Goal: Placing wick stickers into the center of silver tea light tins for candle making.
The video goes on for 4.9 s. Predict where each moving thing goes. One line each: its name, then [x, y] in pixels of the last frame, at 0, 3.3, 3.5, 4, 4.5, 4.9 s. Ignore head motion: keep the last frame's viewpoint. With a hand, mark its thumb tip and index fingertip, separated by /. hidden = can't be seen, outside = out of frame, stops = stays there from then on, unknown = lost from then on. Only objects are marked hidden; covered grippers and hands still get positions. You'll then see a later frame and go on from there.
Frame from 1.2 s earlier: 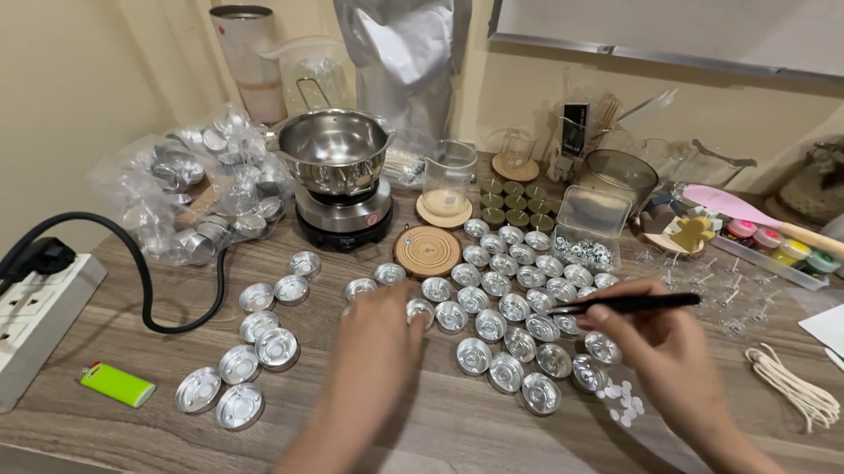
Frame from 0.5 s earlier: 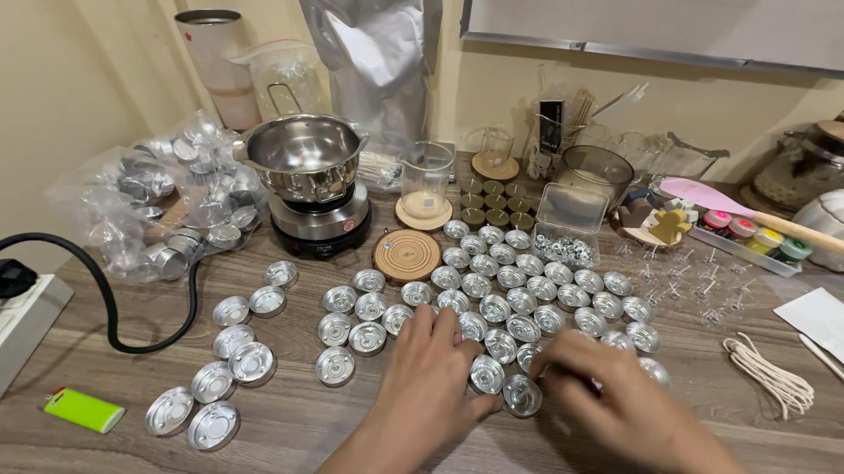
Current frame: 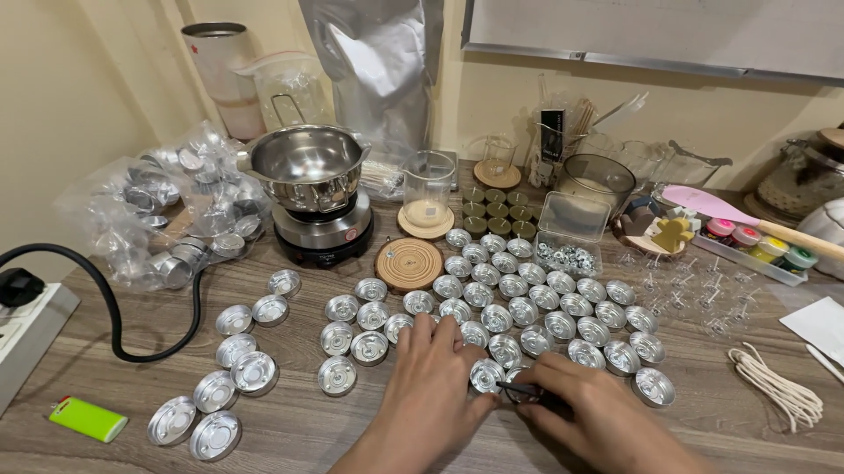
black tweezers: [530, 391] hidden [478, 422] [469, 289] [483, 267] [469, 277]
left hand: [489, 408]/[470, 357] [369, 341]/[360, 341] [382, 349]/[374, 347] [386, 356]/[378, 353] [310, 363]/[289, 332] [264, 418]/[219, 369]
right hand: [530, 412]/[522, 382] outside [483, 418]/[490, 404] [470, 299]/[480, 286] [471, 260]/[453, 272] [448, 293]/[443, 282]

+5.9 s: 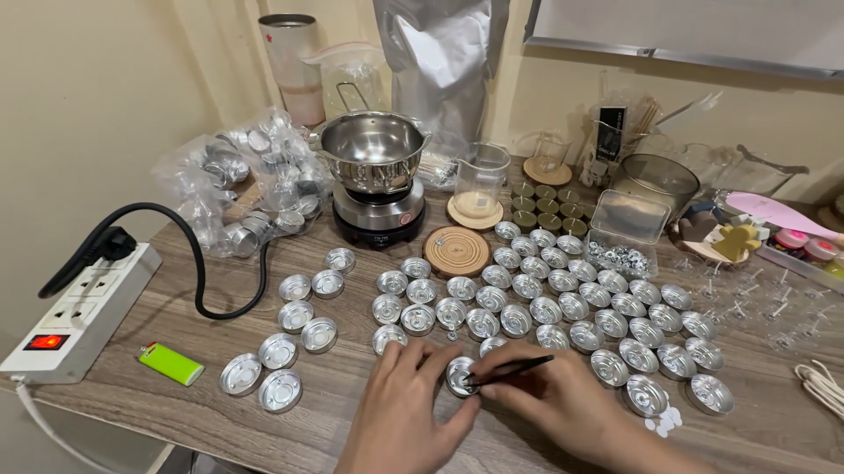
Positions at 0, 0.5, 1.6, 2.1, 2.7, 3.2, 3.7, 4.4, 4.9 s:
black tweezers: [509, 370] [504, 373] [505, 372] [509, 366] [730, 389] [805, 412] [770, 406] [629, 331] [493, 313]
silver tea light tin: [646, 395] [646, 395] [646, 395] [646, 395] [644, 399] [665, 413] stops
right hand: [490, 395]/[475, 370] [486, 394]/[475, 372] [485, 395]/[478, 373] [488, 388]/[478, 370] [683, 412]/[688, 395] [757, 430]/[751, 404] [733, 426]/[725, 398] [594, 355]/[588, 328] [474, 331]/[469, 312]

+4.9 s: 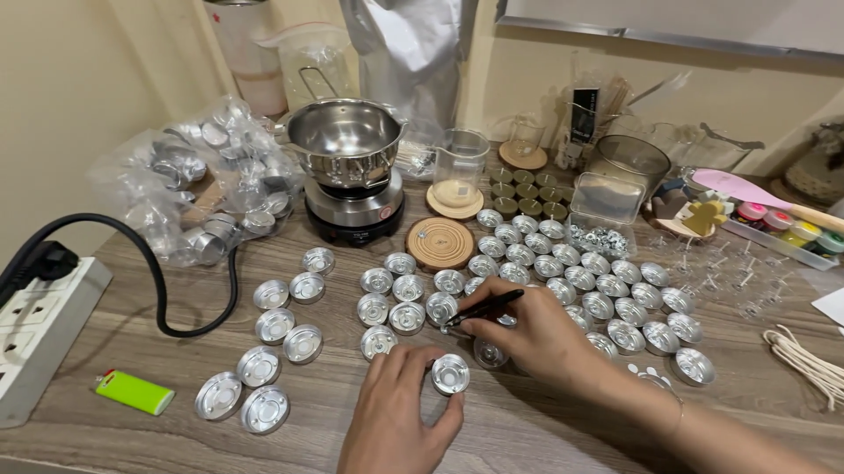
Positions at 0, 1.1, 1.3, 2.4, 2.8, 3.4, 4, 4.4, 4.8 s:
black tweezers: [484, 308] [509, 338] [503, 353] [505, 359] [559, 310] [570, 301] [527, 392] [521, 398] [527, 390]
silver tea light tin: [450, 374] [452, 372] [452, 372] [451, 367] [448, 345] [455, 341] stops
silver tea light tin: [302, 344] [302, 344] [302, 344] [302, 344] [302, 344] [398, 360] [472, 401] stops
small metal wick tab: [444, 328] [456, 356] [453, 371] [452, 368] hidden hidden hidden hidden hidden
left hand: [454, 396]/[439, 347] [453, 399]/[435, 352] [455, 400]/[438, 348] [455, 393]/[437, 342] [444, 371]/[417, 321] [396, 396]/[394, 371] [482, 439]/[464, 367] [483, 442]/[471, 379] [485, 440]/[470, 377]
right hand: [466, 328]/[459, 308] [480, 363]/[470, 344] [479, 377]/[472, 356] [485, 383]/[475, 352] [529, 334]/[524, 302] [538, 319]/[533, 295] [511, 415]/[505, 388] [504, 419]/[497, 395] [503, 413]/[497, 392]

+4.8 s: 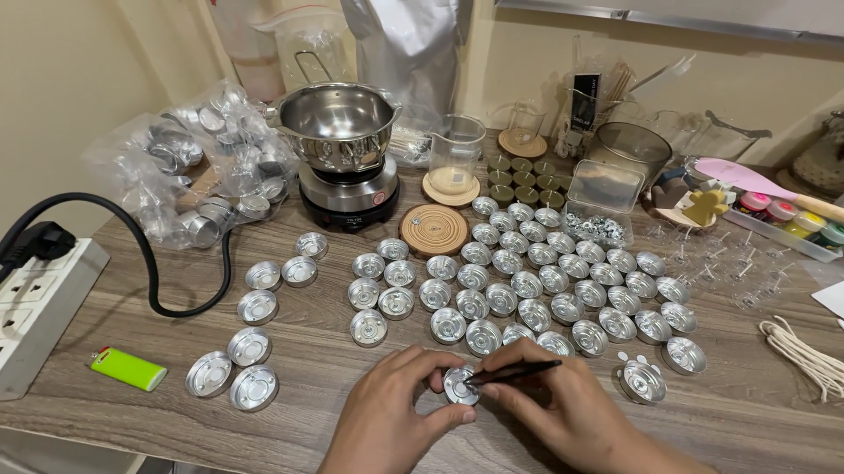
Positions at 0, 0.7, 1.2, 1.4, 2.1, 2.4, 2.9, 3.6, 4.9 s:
black tweezers: [514, 373] [510, 372] [508, 372] [511, 369] [511, 368] [747, 344] [743, 376] [685, 291] [468, 204]
silver tea light tin: [460, 384] [460, 384] [458, 384] [458, 384] [457, 386] [460, 383] [458, 380] [464, 382] [447, 367]
left hand: [472, 421]/[459, 360] [469, 420]/[461, 359] [469, 423]/[458, 360] [468, 420]/[458, 358] [469, 424]/[457, 360] [473, 413]/[455, 359] [464, 414]/[450, 361] [467, 409]/[459, 355] [458, 394]/[444, 345]
right hand: [490, 395]/[486, 375] [489, 398]/[485, 368] [486, 396]/[485, 375] [490, 391]/[484, 366] [490, 392]/[486, 371] [683, 363]/[684, 339] [702, 384]/[710, 362] [651, 310]/[665, 302] [450, 218]/[455, 211]

